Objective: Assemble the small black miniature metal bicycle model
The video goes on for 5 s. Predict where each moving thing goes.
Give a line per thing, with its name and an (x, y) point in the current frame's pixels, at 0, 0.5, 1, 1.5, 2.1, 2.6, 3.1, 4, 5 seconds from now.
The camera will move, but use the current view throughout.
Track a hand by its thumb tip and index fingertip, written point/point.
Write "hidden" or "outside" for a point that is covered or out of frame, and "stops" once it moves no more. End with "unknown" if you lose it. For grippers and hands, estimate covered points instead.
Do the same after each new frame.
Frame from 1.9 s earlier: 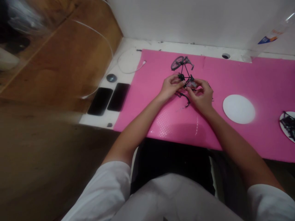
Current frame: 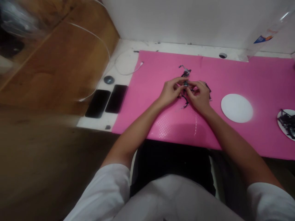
black miniature bicycle model: (186, 82) (181, 79) (178, 78) (177, 77) (182, 78) stops
small black bicycle part: (186, 104) (186, 105) (185, 92) (184, 89) (185, 88) (190, 87) (190, 85) (190, 85) (188, 83)
left hand: (188, 86)/(187, 80) (184, 78)/(182, 73) (181, 76)/(179, 71) (180, 73)/(177, 69) (183, 73)/(180, 67) (183, 76)/(180, 71) (182, 73)/(178, 68) stops
right hand: (186, 87)/(185, 84) (182, 98)/(190, 100) (183, 93)/(185, 93) (184, 90)/(185, 90) (183, 89)/(184, 90) (187, 86)/(188, 88) (188, 86)/(188, 87) (189, 86)/(190, 88) (185, 88)/(186, 89)

